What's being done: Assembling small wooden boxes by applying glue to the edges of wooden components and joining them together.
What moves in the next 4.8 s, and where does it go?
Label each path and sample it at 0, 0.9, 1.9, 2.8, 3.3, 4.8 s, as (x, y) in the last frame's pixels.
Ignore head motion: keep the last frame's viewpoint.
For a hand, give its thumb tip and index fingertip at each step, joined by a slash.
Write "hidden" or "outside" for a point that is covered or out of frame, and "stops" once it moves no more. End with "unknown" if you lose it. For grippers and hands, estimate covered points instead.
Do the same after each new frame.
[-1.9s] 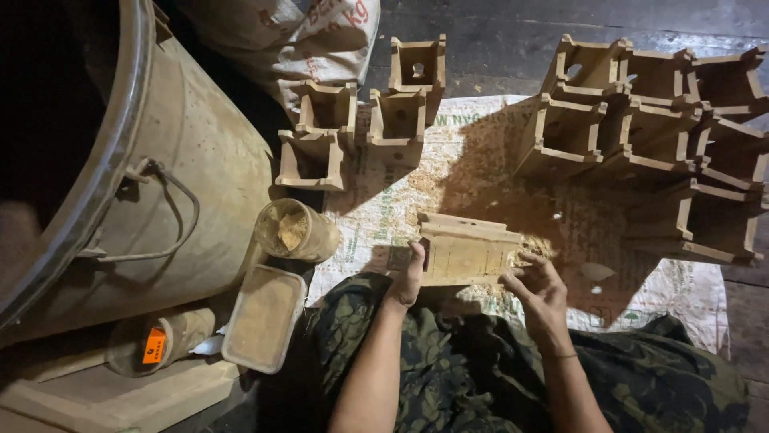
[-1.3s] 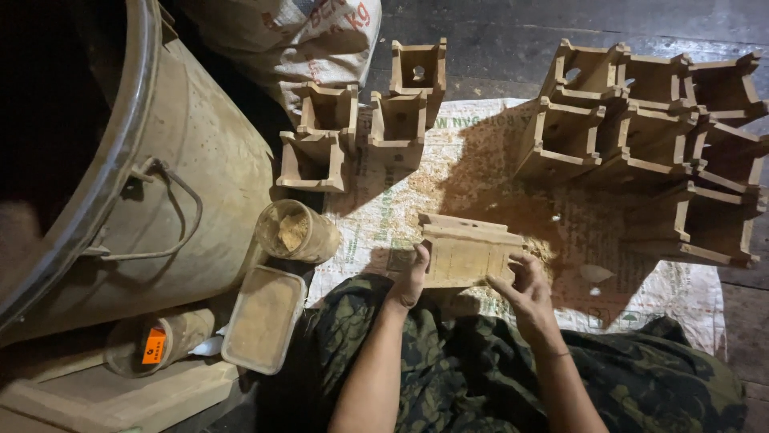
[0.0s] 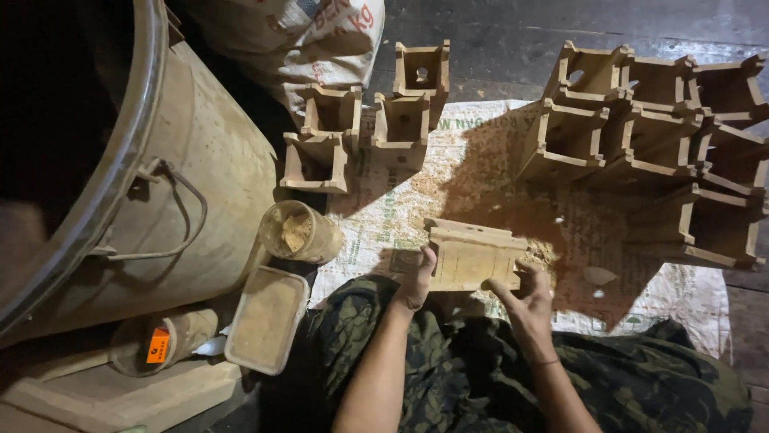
left hand: (429, 247)/(436, 237) (425, 244)/(448, 232) (421, 242)/(451, 231) (420, 242)/(455, 237) (420, 243)/(459, 234) (425, 240)/(436, 225)
right hand: (492, 282)/(517, 261) (473, 295)/(485, 273) (511, 283)/(515, 281) (489, 287)/(476, 279) (484, 289)/(475, 274) (522, 280)/(524, 277)

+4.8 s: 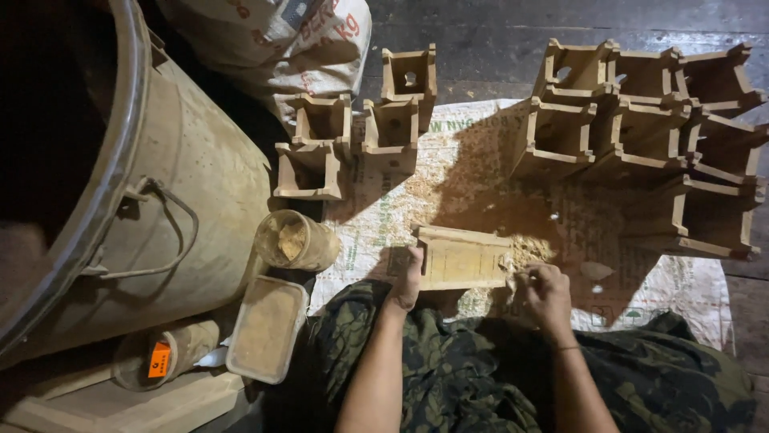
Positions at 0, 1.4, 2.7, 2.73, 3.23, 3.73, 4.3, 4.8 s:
left hand: (417, 242)/(429, 226) (409, 246)/(421, 247) (430, 244)/(435, 234) (429, 244)/(434, 234) (406, 250)/(421, 234) (410, 252)/(421, 231) (414, 258)/(422, 240) (411, 260)/(423, 243)
right hand: (519, 277)/(521, 274) (499, 285)/(501, 268) (497, 283)/(509, 261) (496, 284)/(509, 260) (531, 278)/(526, 281) (487, 275)/(487, 281) (460, 304)/(457, 287) (523, 286)/(527, 279)

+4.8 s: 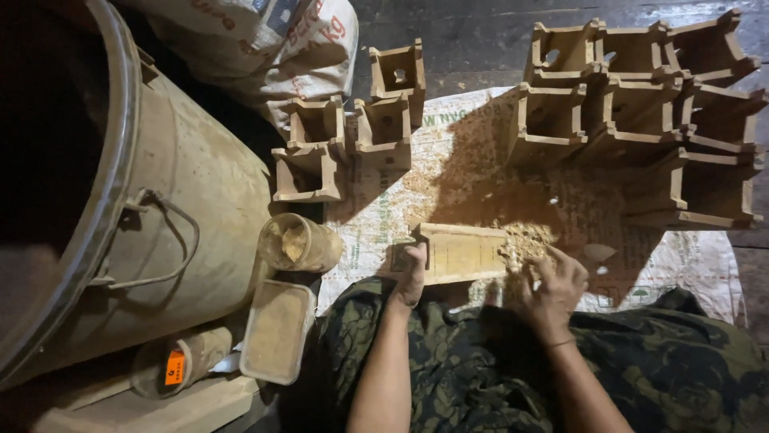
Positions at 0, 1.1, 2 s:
right hand: (525, 270)/(528, 264) (436, 282)/(431, 275) (432, 303)/(431, 277)

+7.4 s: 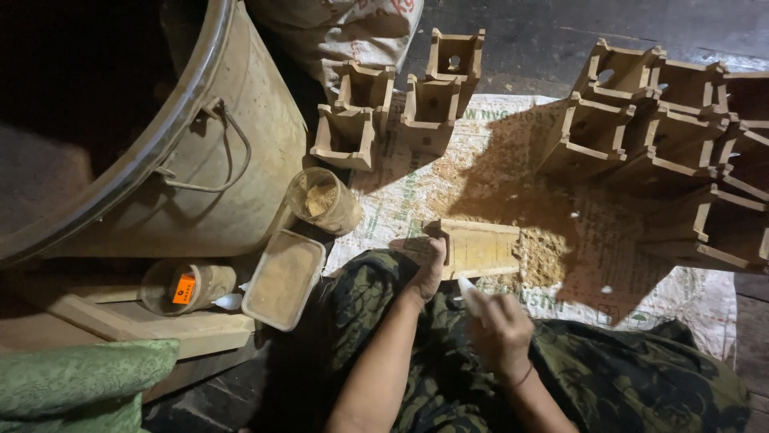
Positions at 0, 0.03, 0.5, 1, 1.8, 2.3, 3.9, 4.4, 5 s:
small white glue bottle: (476, 301) (479, 297) (629, 278) (762, 231) hidden hidden hidden hidden hidden
left hand: (434, 240)/(449, 240) (426, 241)/(446, 237) (411, 237)/(421, 228) (424, 234)/(433, 223) (439, 237)/(433, 226) (440, 228)/(443, 223) (436, 237)/(439, 222) (433, 237)/(447, 233) (430, 236)/(437, 225)
right hand: (478, 297)/(479, 290) (479, 295)/(487, 287) (627, 281)/(624, 272) (755, 245)/(768, 235) (589, 290)/(605, 261) (521, 287)/(513, 273) (483, 290)/(460, 273) (467, 284)/(454, 262) (523, 271)/(533, 256)

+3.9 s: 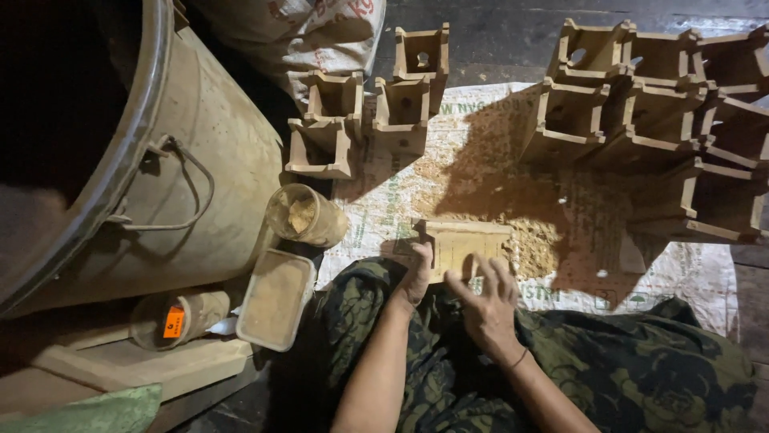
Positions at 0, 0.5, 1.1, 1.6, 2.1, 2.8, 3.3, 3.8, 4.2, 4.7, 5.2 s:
small tapered wooden box: (466, 249) (467, 248) (466, 248) (465, 245) (466, 246) (472, 240) (474, 228) (454, 240) stops
small white glue bottle: hidden hidden hidden hidden hidden hidden (217, 301) (220, 300) (223, 298) (226, 297) (447, 348)
left hand: (421, 241)/(424, 224) (418, 242)/(434, 234) (417, 239)/(424, 227) (422, 234)/(425, 222) (421, 227)/(423, 214) (434, 230)/(440, 229) (454, 238)/(452, 224) (248, 276)/(249, 271) (231, 300)/(238, 300) (226, 294)/(232, 291) (429, 320)/(444, 308)
right hand: (473, 292)/(447, 277) (456, 288)/(439, 267) (512, 267)/(521, 250) (495, 262)/(514, 238) (518, 274)/(521, 268) (511, 256)/(512, 248) (424, 247)/(422, 242) (553, 278)/(545, 283) (544, 290)/(542, 290) (542, 300)/(541, 296) (445, 332)/(451, 288)

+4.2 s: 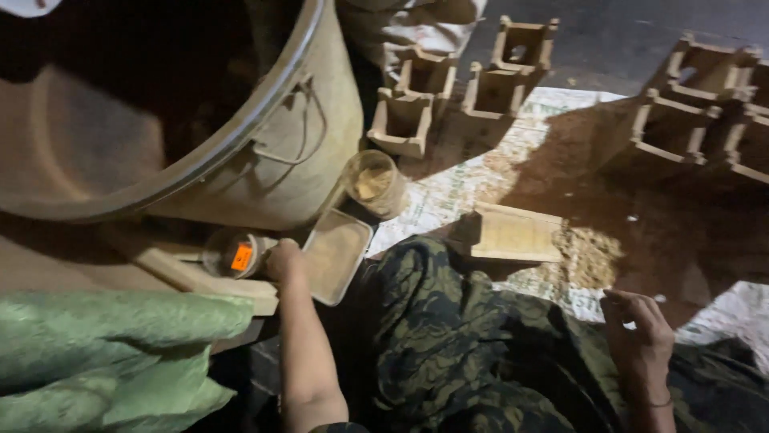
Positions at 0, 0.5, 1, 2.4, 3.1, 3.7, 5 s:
small tapered wooden box: (518, 235) (518, 235) (518, 235) (536, 233) (537, 235) stops
small white glue bottle: (297, 245) (300, 244) (535, 325) (539, 269) (535, 266) (537, 265) (552, 272)
left hand: (288, 252)/(291, 253) (290, 244)/(295, 242) (499, 302)/(516, 294) (489, 212)/(530, 218) (492, 216)/(522, 217) (486, 222)/(498, 224) (488, 224)/(496, 224)
right hand: (607, 300)/(606, 300) (605, 310)/(606, 305) (508, 317)/(527, 276) (524, 281)/(533, 268) (525, 281)/(530, 263) (525, 281)/(535, 265) (543, 282)/(542, 269)

